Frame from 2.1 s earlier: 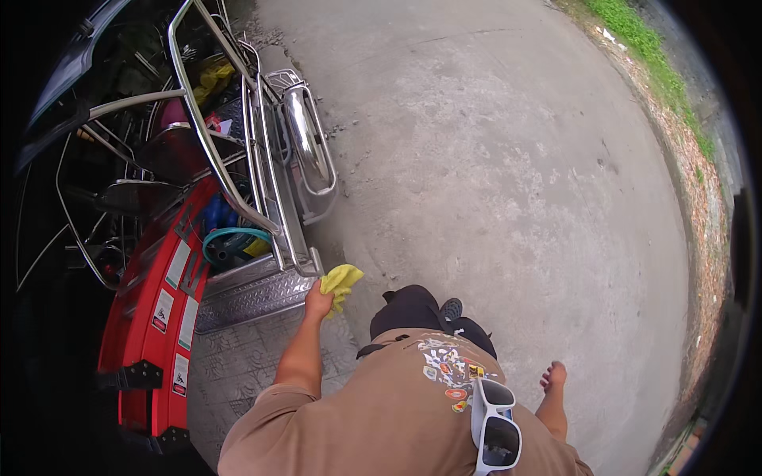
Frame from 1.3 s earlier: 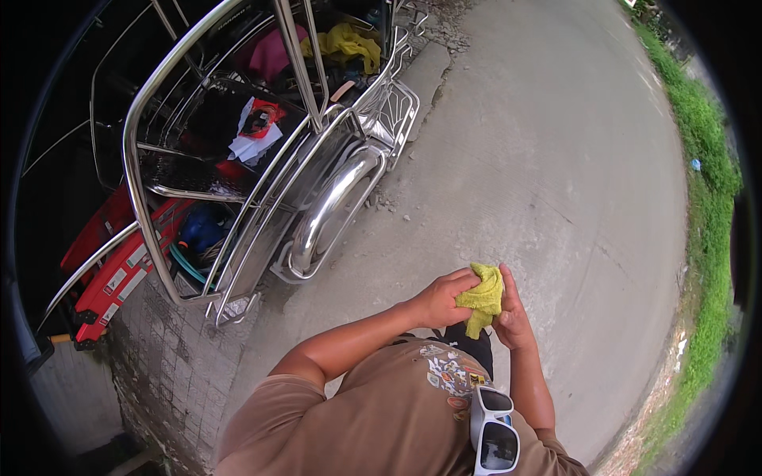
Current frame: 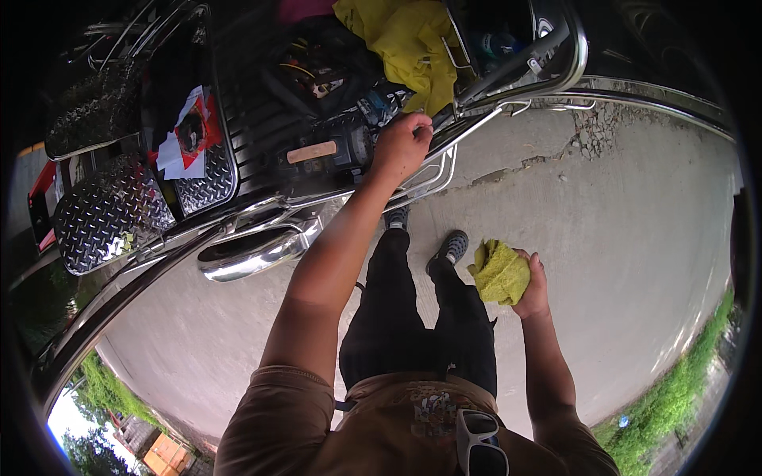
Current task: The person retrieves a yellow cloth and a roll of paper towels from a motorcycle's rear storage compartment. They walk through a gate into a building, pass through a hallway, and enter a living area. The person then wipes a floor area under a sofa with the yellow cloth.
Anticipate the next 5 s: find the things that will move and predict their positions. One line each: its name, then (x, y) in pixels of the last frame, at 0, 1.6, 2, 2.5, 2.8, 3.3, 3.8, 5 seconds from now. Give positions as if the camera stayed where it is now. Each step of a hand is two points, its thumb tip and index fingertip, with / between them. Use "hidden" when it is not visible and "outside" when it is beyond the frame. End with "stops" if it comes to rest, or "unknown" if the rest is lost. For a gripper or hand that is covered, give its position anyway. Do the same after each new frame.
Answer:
yellow cloth: (500, 273) (411, 139) (394, 51) (420, 32) (413, 50) (399, 88) (430, 72) outside
pink tote bag: (305, 10) outside (333, 16) (349, 18) (354, 47) (334, 43) (373, 4) (401, 21)
left hand: (429, 128)/(428, 121) outside (344, 50)/(353, 44) (333, 37)/(322, 24) (317, 45)/(310, 39) (251, 18)/(260, 32) outside (331, 111)/(326, 97)
right hand: (533, 257)/(511, 252) (415, 125)/(415, 118) (392, 32)/(389, 28) (421, 5)/(423, 9) (389, 59)/(391, 62) (409, 66)/(405, 74) (454, 46)/(445, 49) outside

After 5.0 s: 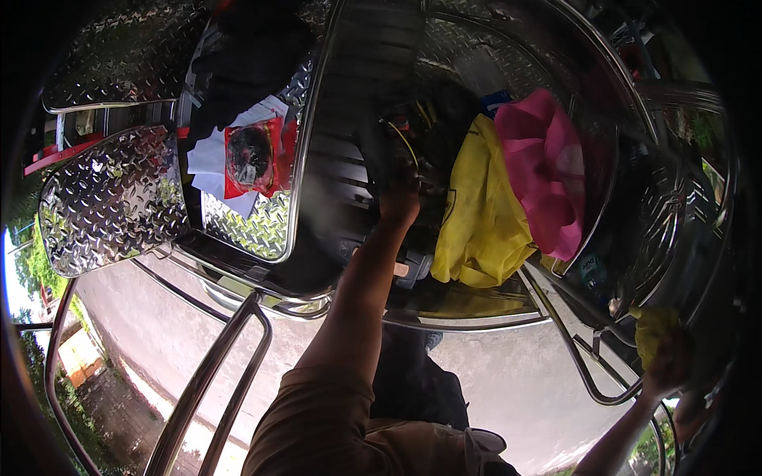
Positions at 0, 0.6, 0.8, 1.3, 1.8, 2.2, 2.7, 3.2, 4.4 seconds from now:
yellow cloth: (655, 333) (649, 329) (652, 331) (654, 321) (655, 318) (656, 331) (651, 321) (656, 310) (649, 318)
black tool bag: (411, 143) (410, 152) (427, 148) (425, 150) (411, 156) (425, 173) (415, 147) (422, 139) (422, 139)
left hand: (411, 193)/(414, 173) (474, 210)/(460, 186) (485, 221)/(481, 187) (508, 226)/(483, 189) (462, 244)/(456, 217) (431, 254)/(430, 240) (408, 194)/(409, 183) (416, 174)/(406, 167) (401, 163)/(391, 153)
right hand: (670, 344)/(678, 327) (672, 346)/(676, 329) (672, 351)/(675, 333) (678, 343)/(685, 327) (678, 328)/(684, 314) (676, 338)/(683, 323) (671, 336)/(678, 319) (665, 318)/(671, 312) (666, 327)/(672, 316)

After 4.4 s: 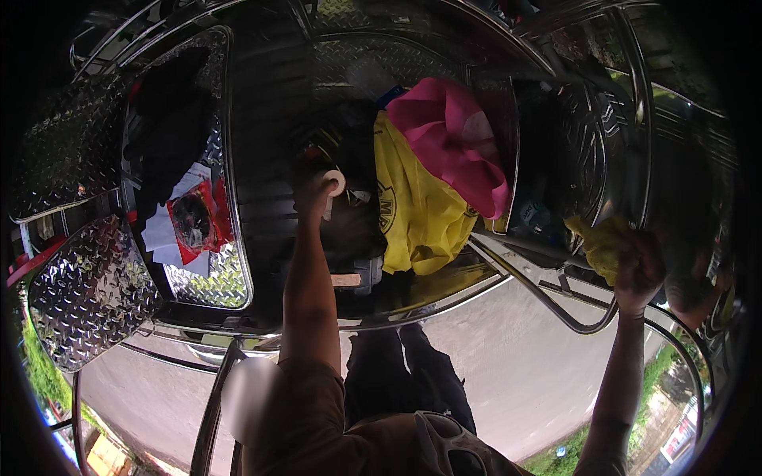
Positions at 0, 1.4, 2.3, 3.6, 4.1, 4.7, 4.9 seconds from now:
yellow cloth: (605, 246) (466, 241) (471, 209) (473, 218) (473, 209) (480, 197) (475, 223)
pink tote bag: (452, 140) (461, 133) (467, 119) (457, 109) (482, 99) (475, 108) (474, 114)
beige tape roll: (333, 183) (366, 198) stops
left hand: (334, 186)/(325, 179) (429, 153)/(411, 150) (414, 88)/(412, 83) (469, 44)/(439, 41) (428, 110)/(451, 104) (388, 56)/(390, 53) (384, 155)/(373, 144)
right hand: (626, 249)/(629, 236) (484, 204)/(465, 211) (505, 177)/(485, 188) (485, 188)/(477, 201) (493, 178)/(481, 195) (505, 173)/(487, 184) (490, 190)/(480, 192)

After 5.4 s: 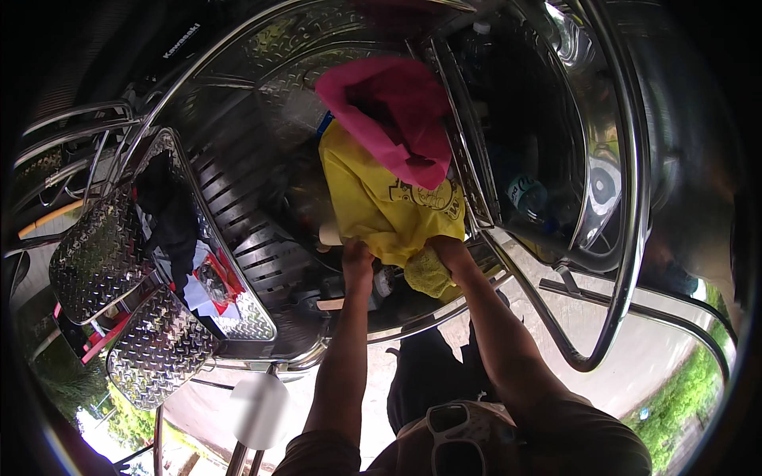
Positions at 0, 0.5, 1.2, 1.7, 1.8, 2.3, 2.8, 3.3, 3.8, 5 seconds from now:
yellow cloth: (429, 273) (442, 232) (470, 239) (452, 318) (453, 325) (419, 346) (467, 302) (473, 276) (459, 277) (412, 214)
yellow tote bag: (387, 202) (346, 203) (375, 217) (360, 279) (359, 276) (356, 238) (215, 111) (348, 102) stops
black tool bag: (304, 208) (304, 208) (304, 208) (304, 208) (304, 208) (304, 208) (304, 208) (304, 208) (304, 208) (304, 242)
left hand: (365, 241)/(364, 232) (276, 176)/(275, 151) (270, 171)/(325, 145) (312, 285)/(324, 245) (316, 294)/(323, 241) (341, 276)/(329, 249) (180, 68)/(174, 69) (354, 192)/(344, 185) (428, 175)/(415, 168) (316, 261)/(321, 253)
right hand: (425, 244)/(423, 244) (426, 197)/(450, 154) (453, 203)/(509, 144) (454, 279)/(451, 266) (456, 290)/(453, 274) (407, 331)/(403, 305) (484, 285)/(463, 277) (472, 288)/(472, 271) (464, 283)/(461, 267) (375, 198)/(386, 185)

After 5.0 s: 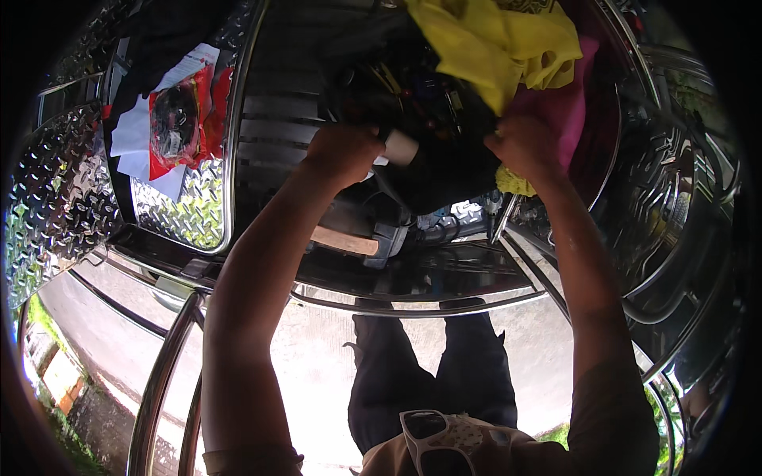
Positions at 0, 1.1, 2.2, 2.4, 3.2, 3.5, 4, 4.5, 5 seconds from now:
yellow cloth: (514, 180) (472, 205) (478, 223) (483, 256) (508, 299) (507, 292) (520, 279) (512, 289) (529, 328)
black tool bag: (414, 119) (398, 121) (437, 121) (456, 121) (427, 135) stops
crumpled white wrapper: (379, 162) (380, 169) (407, 204) (433, 192) (554, 216) (588, 225) (628, 158) (469, 278) (333, 371)
water bottle with teal label and blue cap: (593, 230) (593, 230) (593, 230) (593, 230) (585, 229) (596, 204) (642, 146) (617, 195) (617, 195)
left hand: (361, 158)/(372, 153) (370, 157)/(372, 155) (419, 183)/(411, 166) (445, 171)/(436, 154) (590, 245)/(608, 241) (621, 215)/(629, 195) (664, 167)/(661, 138) (486, 261)/(466, 242) (327, 383)/(320, 369)
right hand: (490, 138)/(501, 134) (454, 170)/(459, 164) (471, 193)/(473, 172) (491, 226)/(484, 213) (511, 279)/(506, 263) (513, 275)/(509, 261) (530, 263)/(525, 250) (535, 271)/(529, 258) (570, 333)/(546, 310)

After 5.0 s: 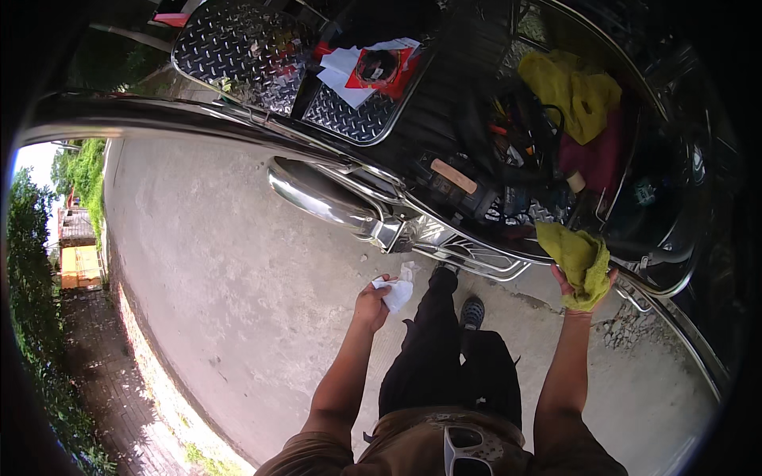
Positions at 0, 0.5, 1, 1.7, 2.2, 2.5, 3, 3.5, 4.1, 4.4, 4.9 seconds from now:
yellow cloth: (579, 263) (452, 278) (295, 264) (190, 158) (185, 161) (205, 182) (214, 198) (216, 197) (215, 199) (198, 193) (167, 168)
crumpled white wrapper: (395, 289) (280, 291) (211, 337) (181, 283) (177, 178) (198, 195) (209, 210) (209, 210) (208, 212) (191, 205) (162, 178)
left hand: (391, 285)/(391, 272) (278, 316)/(272, 312) (209, 334)/(206, 334) (179, 272)/(182, 273) (178, 165)/(190, 162) (200, 183)/(210, 182) (209, 199)/(218, 200) (210, 199)/(218, 200) (208, 201)/(216, 203) (193, 194)/(203, 194) (163, 168)/(172, 167)
right hand: (612, 269)/(592, 244) (465, 255)/(446, 251) (291, 240)/(294, 242) (187, 151)/(190, 155) (199, 118)/(203, 119) (290, 68)/(293, 68) (298, 59)/(301, 59) (294, 60)/(298, 60) (296, 59)/(301, 60) (289, 63)/(294, 66) (210, 150)/(208, 155)

